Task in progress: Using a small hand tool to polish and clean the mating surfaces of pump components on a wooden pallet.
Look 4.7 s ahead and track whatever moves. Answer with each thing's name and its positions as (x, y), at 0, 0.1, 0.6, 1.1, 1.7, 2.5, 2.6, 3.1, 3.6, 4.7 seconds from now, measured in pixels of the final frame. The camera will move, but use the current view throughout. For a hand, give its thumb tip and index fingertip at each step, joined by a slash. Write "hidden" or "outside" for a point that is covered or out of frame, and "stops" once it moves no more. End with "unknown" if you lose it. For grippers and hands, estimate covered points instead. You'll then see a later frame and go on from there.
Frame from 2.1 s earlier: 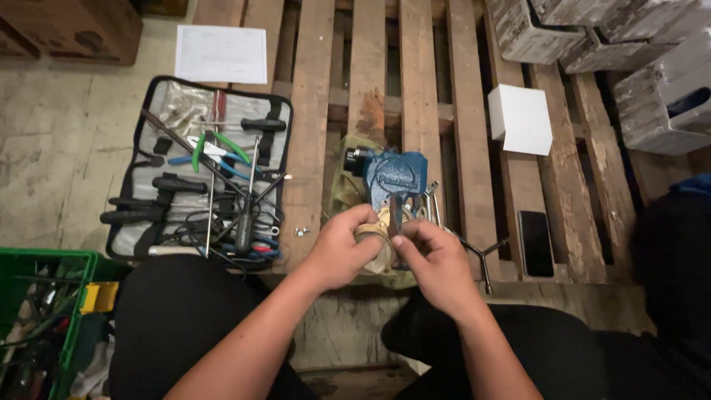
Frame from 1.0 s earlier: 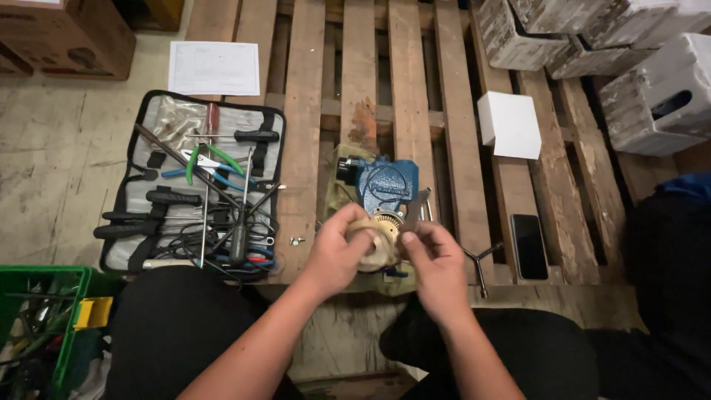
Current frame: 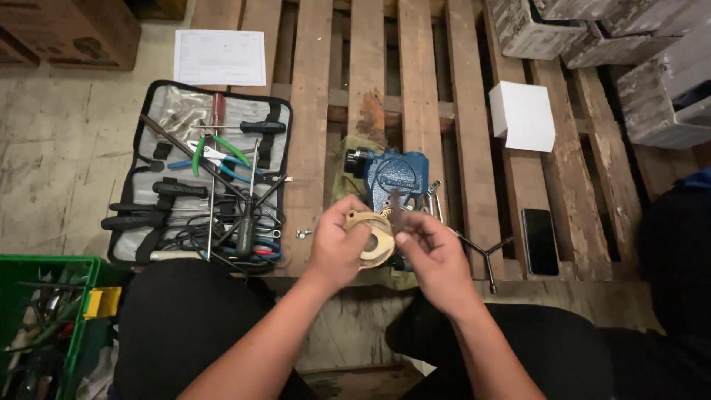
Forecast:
round brass pump cover: (369, 239) (369, 242) (374, 250) (376, 252) (376, 251) (372, 229) (374, 232) (381, 244) (378, 252) (386, 246)
dark folded sandpaper strip: (397, 218) (395, 221) (400, 217) (400, 223) (392, 221) (417, 217) (414, 215) (409, 218) (397, 221) (407, 223)
left hand: (366, 226)/(371, 226) (365, 231)/(372, 231) (371, 239)/(374, 238) (380, 248)/(375, 242) (384, 257)/(373, 245) (365, 216)/(359, 216) (370, 221)/(363, 219) (389, 242)/(397, 222) (388, 245)/(392, 210) (402, 246)/(392, 185)
right hand: (396, 236)/(394, 223) (397, 236)/(396, 219) (394, 236)/(394, 238) (399, 242)/(399, 246) (391, 235)/(387, 230) (404, 234)/(404, 233) (407, 233)/(405, 234) (408, 237)/(411, 235) (404, 241)/(402, 238) (413, 240)/(410, 243)

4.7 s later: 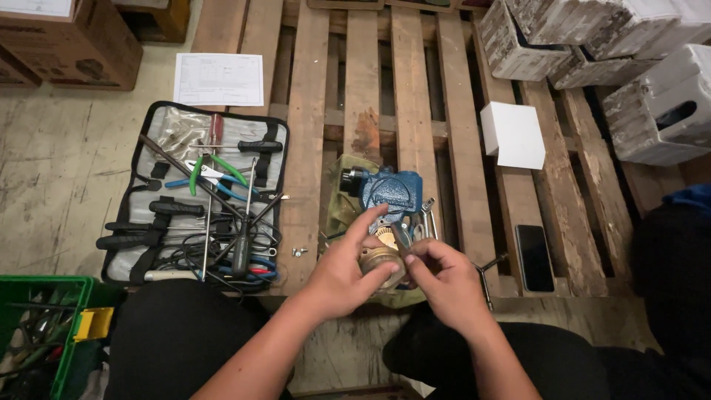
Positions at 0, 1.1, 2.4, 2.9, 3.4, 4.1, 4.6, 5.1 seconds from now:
round brass pump cover: (381, 266) (378, 267) (375, 256) (376, 257) (374, 257) (373, 257) (378, 260) (372, 251)
dark folded sandpaper strip: (402, 242) (385, 241) (396, 236) (410, 242) (407, 244) (398, 245) (401, 241) (407, 241)
left hand: (397, 266)/(387, 205) (378, 233)/(375, 243) (387, 246)/(382, 229) (388, 248)/(385, 230) (389, 248)/(384, 233) (388, 245)/(383, 230) (391, 252)/(386, 234) (377, 238)/(374, 223)
right hand: (409, 259)/(405, 262) (408, 257)/(403, 253) (406, 256)/(411, 246) (426, 258)/(426, 244) (408, 258)/(407, 248) (400, 253)/(405, 251) (406, 248)/(403, 248) (408, 247)/(407, 236)

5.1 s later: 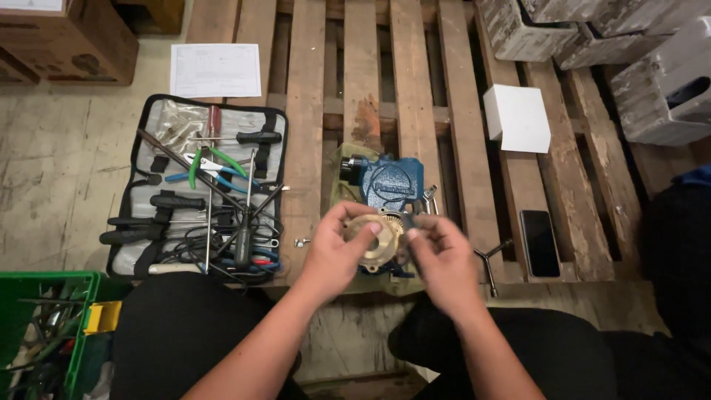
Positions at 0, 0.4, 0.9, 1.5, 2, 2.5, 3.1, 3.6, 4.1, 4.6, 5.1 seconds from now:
dark folded sandpaper strip: (408, 229) (404, 235) (402, 231) (397, 232) (398, 235) (397, 233) (419, 239) (403, 230) (397, 232) (396, 232) (391, 231)
right hand: (408, 235)/(408, 224) (402, 235)/(403, 231) (402, 239)/(402, 240) (400, 241)/(404, 226) (401, 244)/(399, 227) (400, 244)/(402, 225) (421, 240)/(416, 236) (406, 245)/(408, 230) (398, 241)/(402, 233) stops

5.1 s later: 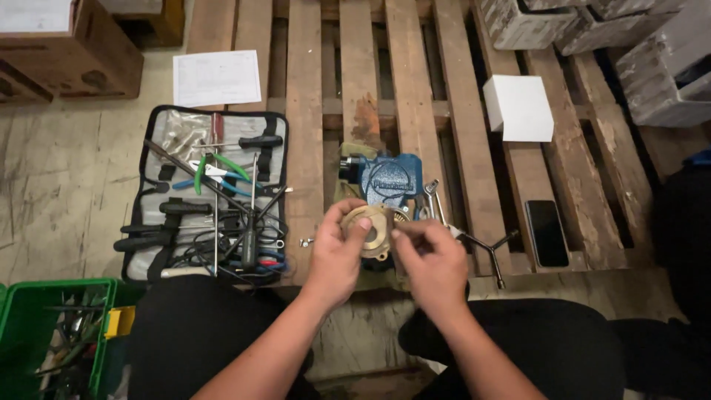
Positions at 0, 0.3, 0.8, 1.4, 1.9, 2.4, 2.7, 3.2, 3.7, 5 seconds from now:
dark folded sandpaper strip: (391, 228) (393, 227) (408, 231) (400, 225) (404, 224) (412, 226) (407, 235) (403, 237) (404, 233) (401, 240)
left hand: (365, 220)/(363, 205) (361, 215)/(356, 202) (368, 217)/(357, 205) (384, 231)/(372, 214) (379, 226)/(372, 207) (379, 227)/(373, 208) (383, 233)/(379, 212) (380, 231)/(376, 210) (381, 235)/(380, 214) (385, 243)/(381, 224)
right hand: (396, 235)/(397, 229) (394, 233)/(397, 226) (414, 229)/(411, 224) (404, 228)/(405, 221) (406, 233)/(409, 234) (418, 230)/(417, 226) (406, 229)/(407, 222) (402, 238)/(406, 228) (404, 243)/(404, 239) (398, 253)/(398, 244)

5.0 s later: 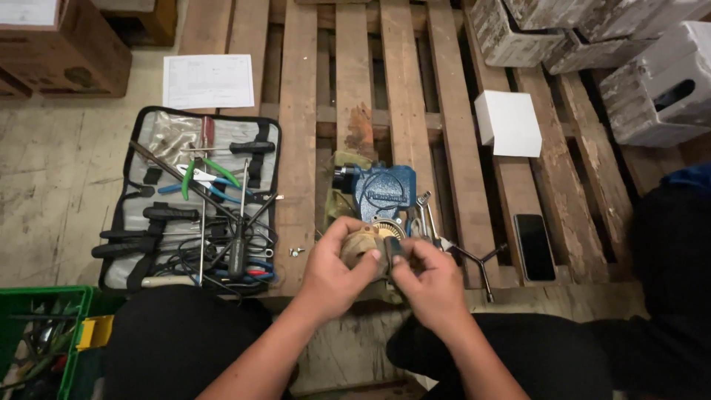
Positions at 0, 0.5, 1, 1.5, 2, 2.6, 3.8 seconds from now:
round brass pump cover: (364, 253) (368, 259) (372, 268) (369, 268) (377, 276) (370, 281) (373, 303)
dark folded sandpaper strip: (393, 251) (390, 249) (386, 252) (385, 254) (398, 249) (396, 260) (381, 276)
left hand: (377, 254)/(373, 235) (383, 281)/(376, 218) (384, 297)/(386, 211) (381, 296)/(379, 203) (391, 289)/(387, 268) (386, 289)/(379, 276) (378, 313)/(372, 302)
right hand: (390, 264)/(390, 255) (394, 255)/(391, 251) (393, 264)/(390, 264) (395, 261)/(391, 259) (401, 253)/(395, 257) (394, 269)/(389, 270) (386, 283)/(385, 289)

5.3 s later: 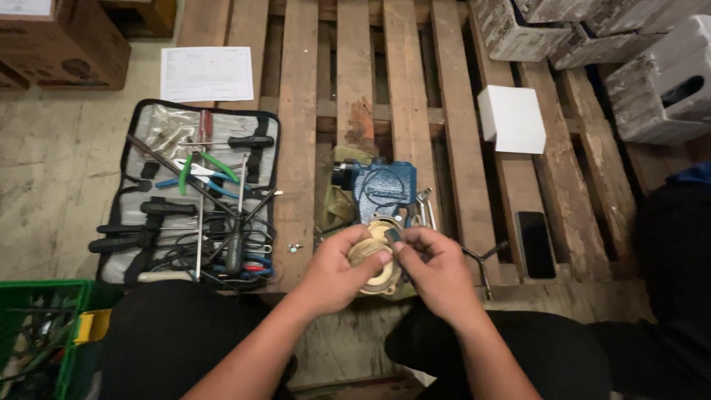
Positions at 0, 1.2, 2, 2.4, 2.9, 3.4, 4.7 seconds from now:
round brass pump cover: (374, 267) (363, 239) (366, 242) (364, 244) (365, 247) (365, 243) (381, 261)
dark folded sandpaper strip: (393, 239) (397, 246) (394, 243) (395, 247) (395, 238) (395, 239) (411, 258)
left hand: (388, 258)/(379, 255) (351, 226)/(354, 231) (358, 231)/(360, 232) (358, 232)/(362, 231) (355, 235)/(359, 236) (353, 229)/(362, 231) (373, 243)/(381, 243)

